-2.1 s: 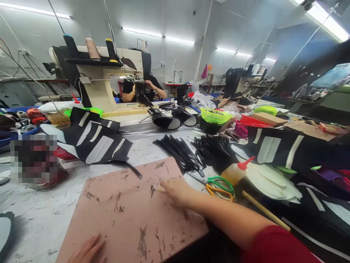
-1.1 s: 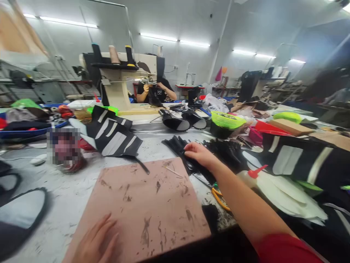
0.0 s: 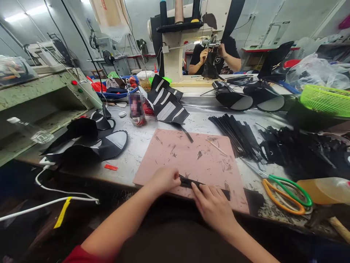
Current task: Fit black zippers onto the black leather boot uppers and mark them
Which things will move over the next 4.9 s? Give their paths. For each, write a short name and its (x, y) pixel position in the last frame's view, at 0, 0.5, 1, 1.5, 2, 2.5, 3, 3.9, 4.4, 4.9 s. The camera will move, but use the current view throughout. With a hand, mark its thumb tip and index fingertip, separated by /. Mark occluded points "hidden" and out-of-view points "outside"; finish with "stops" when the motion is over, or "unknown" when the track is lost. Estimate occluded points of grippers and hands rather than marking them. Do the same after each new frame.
black zipper: (203, 187) (195, 184) (201, 186) (202, 188) (194, 187) stops
narrow black zipper strip: (186, 134) (186, 134) (186, 134) (186, 134) (179, 131) (196, 122) (237, 133) hidden hidden hidden
left hand: (176, 178)/(175, 181) (161, 173)/(160, 174) (165, 180)/(163, 183) (163, 176)/(161, 180) (161, 171)/(159, 177) (163, 166)/(160, 172) (163, 163)/(161, 170) (163, 166)/(161, 172) (161, 168)/(159, 176) (144, 168)/(146, 166)
right hand: (197, 194)/(192, 184) (197, 197)/(193, 186) (215, 200)/(209, 188) (196, 150)/(194, 147) (191, 139)/(187, 140) (216, 131)/(212, 129) (237, 130)/(238, 130) (222, 126)/(222, 127) (174, 118)/(175, 120) (168, 137)/(169, 133)

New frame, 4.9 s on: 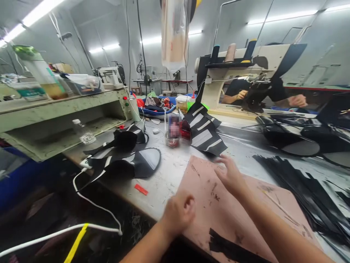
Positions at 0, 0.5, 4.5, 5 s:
black leather boot upper: (125, 159) (129, 156) hidden (253, 209)
left hand: (188, 201)/(189, 198) (119, 154)/(120, 155) (205, 242)/(209, 235) (220, 257)/(227, 250)
right hand: (216, 168)/(215, 162) (240, 248)/(231, 235) unknown

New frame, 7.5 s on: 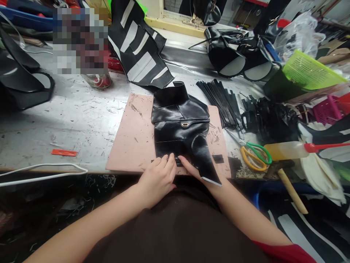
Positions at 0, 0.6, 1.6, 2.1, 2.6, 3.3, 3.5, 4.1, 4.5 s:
black leather boot upper: (182, 133) (181, 130) (180, 127) (179, 124) (178, 122) (177, 122) (177, 122) (177, 121) (180, 120)
scissors with green and yellow handles: (252, 153) (252, 153) (252, 153) (252, 153) (252, 153) (242, 211) (226, 196) (224, 190) (259, 193)
left hand: (176, 184)/(175, 161) (178, 179)/(181, 169) (193, 179)/(197, 167) (199, 179)/(208, 157) (203, 176)/(205, 160) (203, 176)/(207, 157) (202, 176)/(207, 158) (200, 172)/(206, 158) (201, 171)/(205, 158)
right hand: (184, 161)/(188, 138) (203, 151)/(205, 152) (209, 153)/(212, 144) (212, 153)/(215, 154) (235, 156)/(232, 154) (233, 199)/(224, 190) (218, 186)/(211, 179) (214, 180)/(208, 178) (257, 180)/(229, 175)

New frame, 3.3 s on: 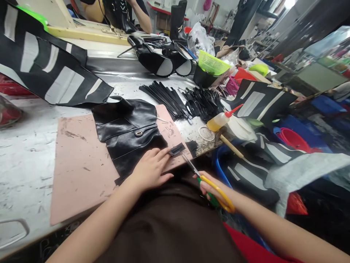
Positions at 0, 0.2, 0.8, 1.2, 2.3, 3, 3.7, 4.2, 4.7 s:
black zipper: (173, 151) (173, 151) (173, 151) (173, 151) (131, 176) (132, 181) (134, 178) (134, 175) (135, 175)
black leather boot upper: (130, 136) (129, 136) (129, 135) (131, 134) (135, 136) (136, 141) (138, 138) stops
scissors with green and yellow handles: (208, 186) (193, 181) (189, 177) (207, 166) (207, 139) stops
left hand: (172, 174)/(170, 156) (171, 174)/(170, 156) (168, 172)/(169, 157) (168, 171)/(168, 157) (168, 160)/(168, 153) (173, 162)/(169, 165) (172, 163)/(171, 165) (172, 163)/(172, 164) (171, 163)/(170, 167)
right hand: (198, 180)/(193, 176) (183, 177)/(180, 173) (180, 173)/(178, 173) (205, 157)/(190, 162) (181, 153)/(177, 151) (177, 159)/(176, 164) (174, 163)/(175, 163) (175, 163)/(175, 164) (187, 162)/(188, 162)

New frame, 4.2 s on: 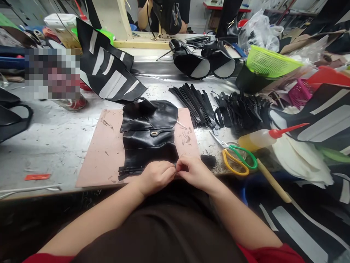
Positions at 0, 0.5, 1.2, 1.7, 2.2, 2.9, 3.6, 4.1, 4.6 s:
black zipper: (136, 171) (136, 171) (146, 164) (66, 220) (111, 153) (115, 157) (118, 167) (124, 176) (122, 176)
black leather boot upper: (150, 136) (149, 136) (143, 135) (109, 142) (125, 153) (127, 147) (137, 171) (143, 180) (142, 180)
left hand: (176, 172)/(176, 172) (175, 171)/(174, 175) (126, 154)/(122, 142) unknown
right hand: (181, 172)/(179, 173) (191, 177)/(193, 178) (155, 124)/(161, 130) unknown

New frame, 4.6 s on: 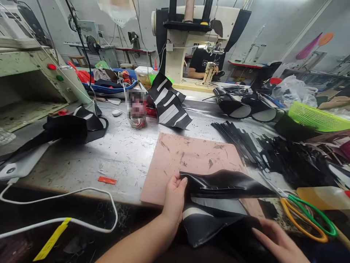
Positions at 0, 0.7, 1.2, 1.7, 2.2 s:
black zipper: (221, 194) (214, 189) (219, 192) (193, 201) (194, 205)
black leather boot upper: (221, 203) (220, 190) (222, 194) (217, 193) (216, 194)
left hand: (190, 175)/(187, 175) (193, 176)/(188, 177) (191, 180)/(183, 177) (190, 191)/(187, 191) (186, 207)/(188, 213)

